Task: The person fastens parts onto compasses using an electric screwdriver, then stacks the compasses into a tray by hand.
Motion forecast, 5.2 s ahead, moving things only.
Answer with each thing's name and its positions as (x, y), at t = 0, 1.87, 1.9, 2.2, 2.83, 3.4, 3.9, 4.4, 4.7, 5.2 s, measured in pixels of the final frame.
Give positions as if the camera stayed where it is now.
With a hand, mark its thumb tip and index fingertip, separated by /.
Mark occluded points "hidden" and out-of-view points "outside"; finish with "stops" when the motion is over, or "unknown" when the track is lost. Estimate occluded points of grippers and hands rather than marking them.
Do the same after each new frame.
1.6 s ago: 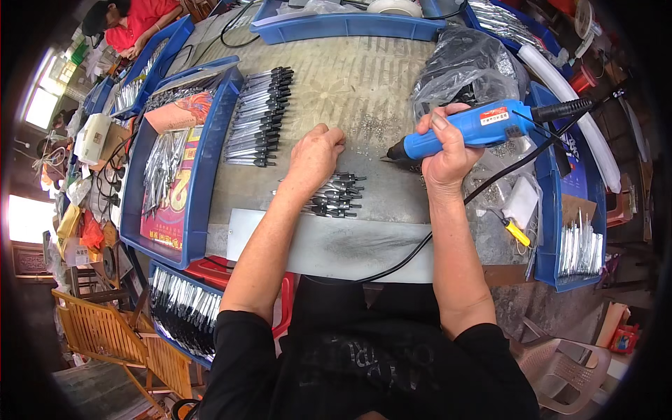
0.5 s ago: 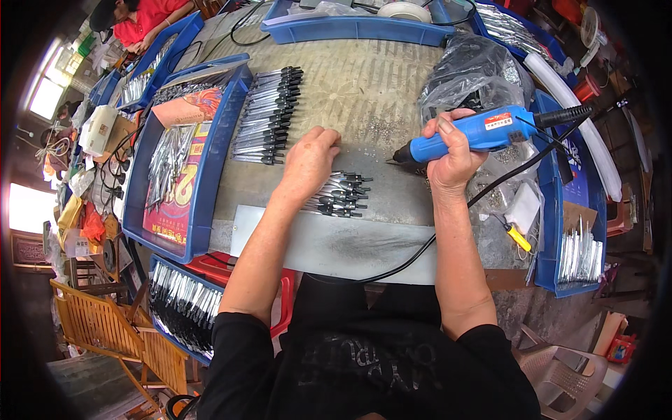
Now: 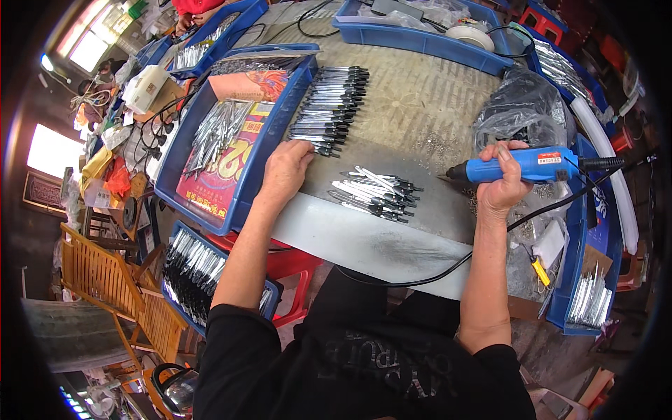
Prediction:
silver compass with black head: (314, 150) (379, 152) (382, 153) (394, 150) (396, 150) (396, 149) (394, 148) (394, 148) (392, 148) (389, 145)
left hand: (311, 154)/(310, 148) (382, 155)/(379, 149) (386, 154)/(383, 148) (398, 153)/(395, 146) (400, 154)/(399, 146) (398, 153)/(394, 147) (396, 151)/(392, 145) (395, 151)/(389, 145) (395, 152)/(389, 146) (390, 147)/(386, 141)

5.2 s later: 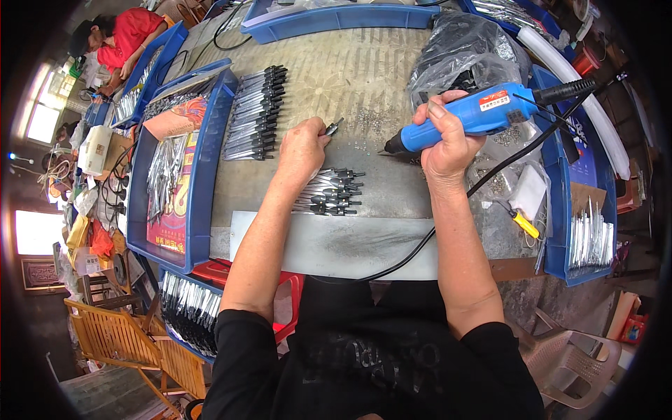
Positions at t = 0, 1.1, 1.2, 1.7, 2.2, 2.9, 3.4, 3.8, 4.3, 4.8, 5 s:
blue electric screwdriver: (470, 114) (471, 115) (470, 114) (469, 113) (468, 114) (463, 108) (459, 104) (395, 60) (380, 56) (343, 48) (335, 52)
left hand: (325, 137)/(319, 133) (322, 138)/(315, 134) (323, 138)/(316, 134) (327, 136)/(320, 132) (326, 137)/(321, 131) (328, 134)/(323, 129) (331, 135)/(326, 135) (335, 134)/(330, 135) stops

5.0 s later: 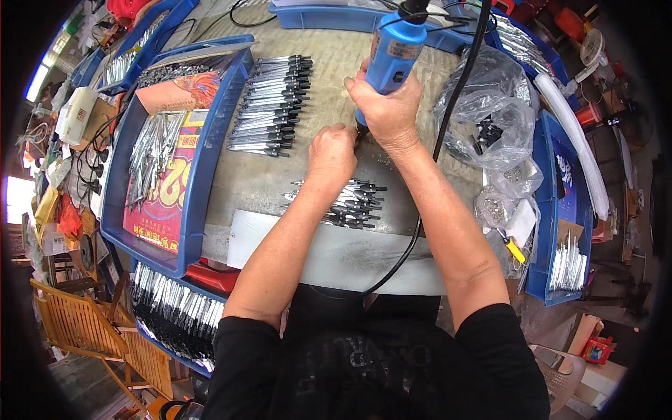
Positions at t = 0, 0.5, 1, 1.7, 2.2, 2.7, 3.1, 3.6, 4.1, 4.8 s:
blue electric screwdriver: (391, 61) (490, 124) (492, 134) (471, 129) (450, 111) (440, 102) (397, 75) (451, 144) (496, 144) (501, 143)
silver compass with black head: (351, 143) (349, 151) (351, 159) (350, 159) (352, 158) (353, 160) (353, 158) (353, 164) (331, 180) (337, 183)
left hand: (347, 144)/(352, 141) (352, 154)/(347, 148) (351, 160)/(347, 158) (350, 160)/(346, 159) (349, 160)/(347, 160) (349, 161)/(349, 159) (348, 160)/(352, 160) (347, 160)/(352, 159) (333, 198)/(339, 190) (327, 203)/(329, 195)
right hand: (352, 78)/(364, 67) (446, 111)/(462, 95) (451, 123)/(465, 105) (430, 120)/(443, 104) (404, 107)/(417, 94) (394, 104)/(406, 89) (355, 92)/(366, 81) (394, 138)/(417, 116) (468, 128)/(477, 112) (480, 125)/(485, 113)

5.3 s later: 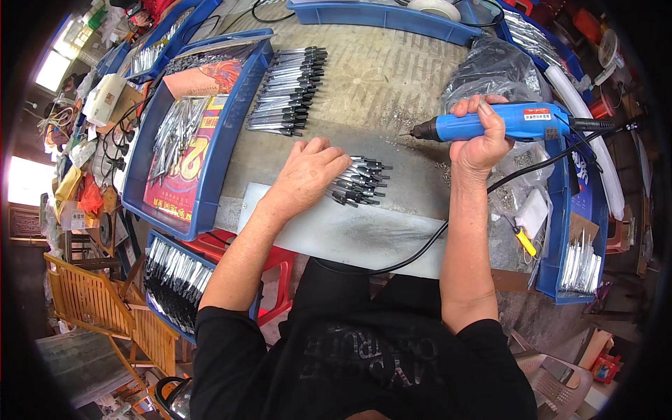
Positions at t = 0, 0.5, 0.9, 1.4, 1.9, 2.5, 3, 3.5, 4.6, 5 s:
blue electric screwdriver: (506, 122) (505, 121) (505, 121) (506, 119) (505, 119) (504, 118) (506, 118) (508, 120) (502, 101) (504, 98)
bunch of silver and black compasses: (350, 178) (349, 179) (348, 181) (347, 180) (345, 182) (343, 186) (320, 165) (266, 145) (282, 129) (218, 232)
left hand: (330, 171)/(348, 159) (344, 170)/(350, 162) (343, 164)/(350, 157) (340, 184)/(347, 168) (340, 210)/(349, 171) (336, 195)/(344, 180) (327, 163)/(324, 153) (294, 140)/(282, 121) (300, 126)/(289, 123) (230, 209)/(218, 204)
right hand: (483, 105)/(491, 93) (481, 104)/(489, 92) (482, 102)/(488, 92) (484, 101)/(489, 90) (485, 100)/(489, 90) (483, 100)/(489, 90) (487, 101)/(490, 91) (489, 101)/(490, 94) (500, 85)/(499, 82) (505, 82)/(500, 78)

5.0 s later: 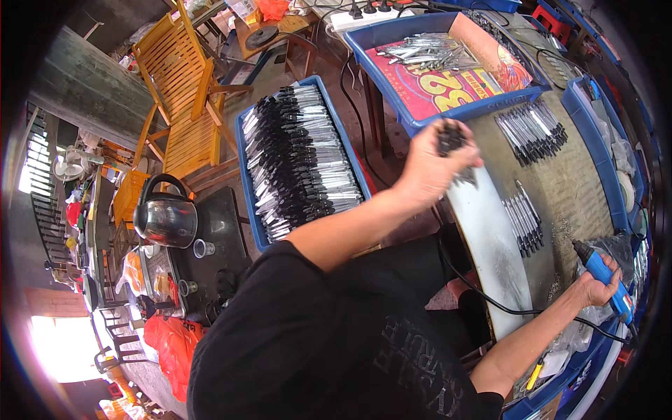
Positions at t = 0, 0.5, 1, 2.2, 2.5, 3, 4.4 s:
bunch of silver and black compasses: (455, 149) (312, 153) (316, 158) (313, 173) stops
left hand: (476, 149)/(466, 135) (330, 145)/(321, 142) (331, 147)/(322, 147) (318, 162)/(315, 161) (317, 163)/(313, 162) (322, 168)/(317, 162) (321, 170)/(320, 158)

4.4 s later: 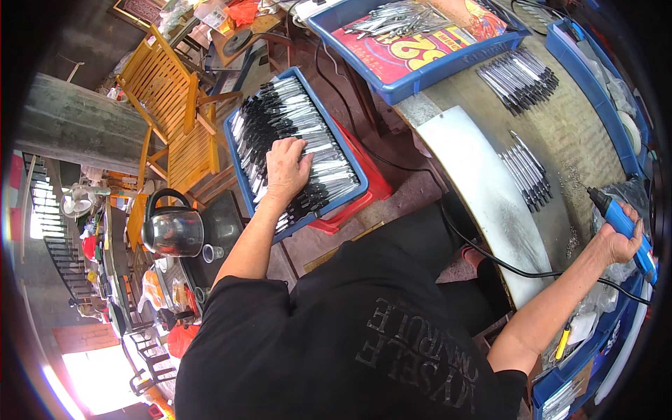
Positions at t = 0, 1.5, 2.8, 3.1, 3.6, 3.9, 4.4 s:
silver compass with black head: hidden (503, 92) (310, 172) (310, 173) (312, 168) hidden hidden
left hand: (311, 156)/(307, 144) (491, 97)/(495, 89) (319, 175)/(311, 170) (317, 174)/(309, 171) (317, 168)/(313, 165) (342, 152)/(340, 145) (518, 177)/(530, 167)

